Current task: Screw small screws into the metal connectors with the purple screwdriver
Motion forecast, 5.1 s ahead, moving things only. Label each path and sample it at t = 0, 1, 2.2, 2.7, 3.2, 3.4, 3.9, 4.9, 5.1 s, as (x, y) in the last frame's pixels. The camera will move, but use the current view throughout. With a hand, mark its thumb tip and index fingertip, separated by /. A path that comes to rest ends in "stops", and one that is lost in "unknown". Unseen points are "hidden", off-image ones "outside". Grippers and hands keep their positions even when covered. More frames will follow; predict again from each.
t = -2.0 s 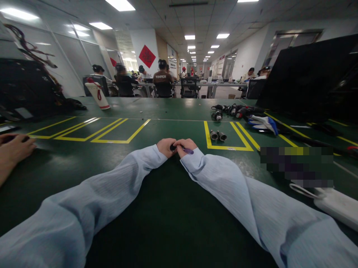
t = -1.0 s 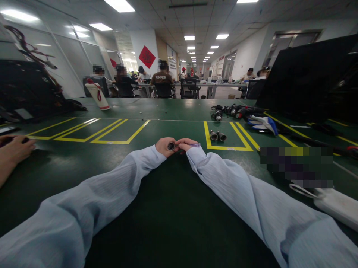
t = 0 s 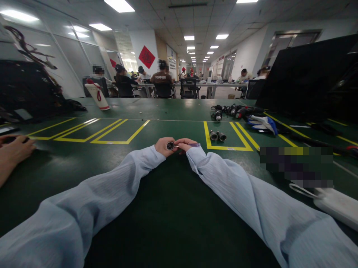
right hand: (177, 145)/(174, 144) (177, 144)/(175, 143) (179, 146)/(175, 145) (179, 146)/(176, 145) (180, 147)/(176, 146) (179, 147)/(175, 146) (179, 147)/(176, 146) (185, 145)/(182, 144) (183, 145)/(181, 143)

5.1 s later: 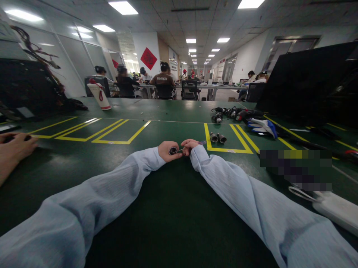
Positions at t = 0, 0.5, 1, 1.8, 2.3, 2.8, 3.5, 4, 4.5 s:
round metal connector: (173, 151) hidden hidden (164, 173) (168, 173) (171, 173) (169, 158) (169, 154) (171, 156)
purple screwdriver: (193, 147) (193, 154) (191, 173) (191, 171) (191, 173) (191, 174) (190, 178) (193, 163) (190, 166)
left hand: (183, 155)/(177, 154) (182, 170)/(183, 173) (184, 196)/(181, 190) (168, 164)/(170, 174) (174, 194)/(173, 193) (172, 169)/(173, 173) (170, 157)/(170, 157) (170, 153)/(170, 148) (173, 161)/(173, 150)
right hand: (185, 146)/(182, 145) (186, 156)/(182, 155) (185, 179)/(179, 179) (179, 164)/(184, 178) (178, 165)/(183, 179) (178, 167)/(184, 182) (172, 174)/(177, 191) (180, 159)/(182, 162) (178, 164)/(176, 163)

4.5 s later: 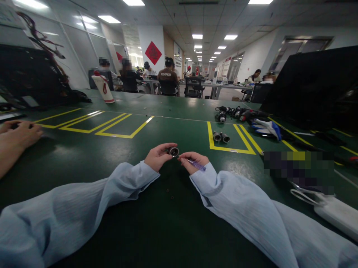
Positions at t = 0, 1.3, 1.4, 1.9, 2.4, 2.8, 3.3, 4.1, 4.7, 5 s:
purple screwdriver: (192, 162) (191, 168) (190, 170) (189, 174) (194, 172) (190, 166) stops
right hand: (181, 160)/(179, 158) (179, 161)/(183, 178) (177, 164)/(182, 182) (173, 169)/(179, 185) (179, 164)/(180, 180) (179, 162)/(180, 167) (178, 163)/(179, 167) (178, 163)/(178, 166) (178, 163)/(175, 165) (179, 162)/(175, 163)

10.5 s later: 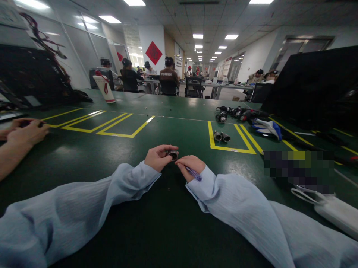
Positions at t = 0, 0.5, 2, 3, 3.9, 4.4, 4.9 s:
right hand: (179, 165)/(174, 167) (179, 166)/(174, 167) (177, 161)/(178, 177) (179, 163)/(175, 166) stops

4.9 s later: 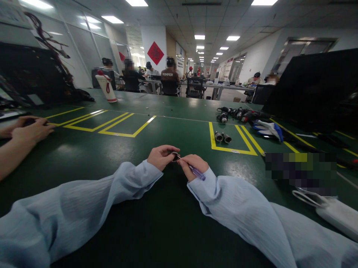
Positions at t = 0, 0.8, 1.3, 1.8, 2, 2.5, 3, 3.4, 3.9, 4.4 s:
round metal connector: (175, 156) (168, 125) (170, 126) (169, 126) (169, 127) (174, 134) (172, 151) (173, 151) (172, 147) (172, 148)
purple screwdriver: (193, 169) (194, 141) (192, 143) (192, 143) (192, 144) (195, 144) (196, 147) (195, 150) (192, 150) (193, 152)
left hand: (179, 155)/(180, 151) (170, 130)/(169, 123) (171, 129)/(169, 125) (170, 129)/(170, 124) (171, 130)/(170, 124) (178, 139)/(176, 131) (180, 156)/(175, 153) (180, 154)/(178, 153) stops
right hand: (181, 163)/(177, 165) (185, 140)/(183, 141) (183, 141)/(182, 144) (183, 142)/(181, 144) (183, 143)/(181, 145) (183, 142)/(182, 144) (190, 140)/(186, 147) (183, 147)/(181, 149) (182, 148)/(180, 148) (181, 149)/(179, 150)

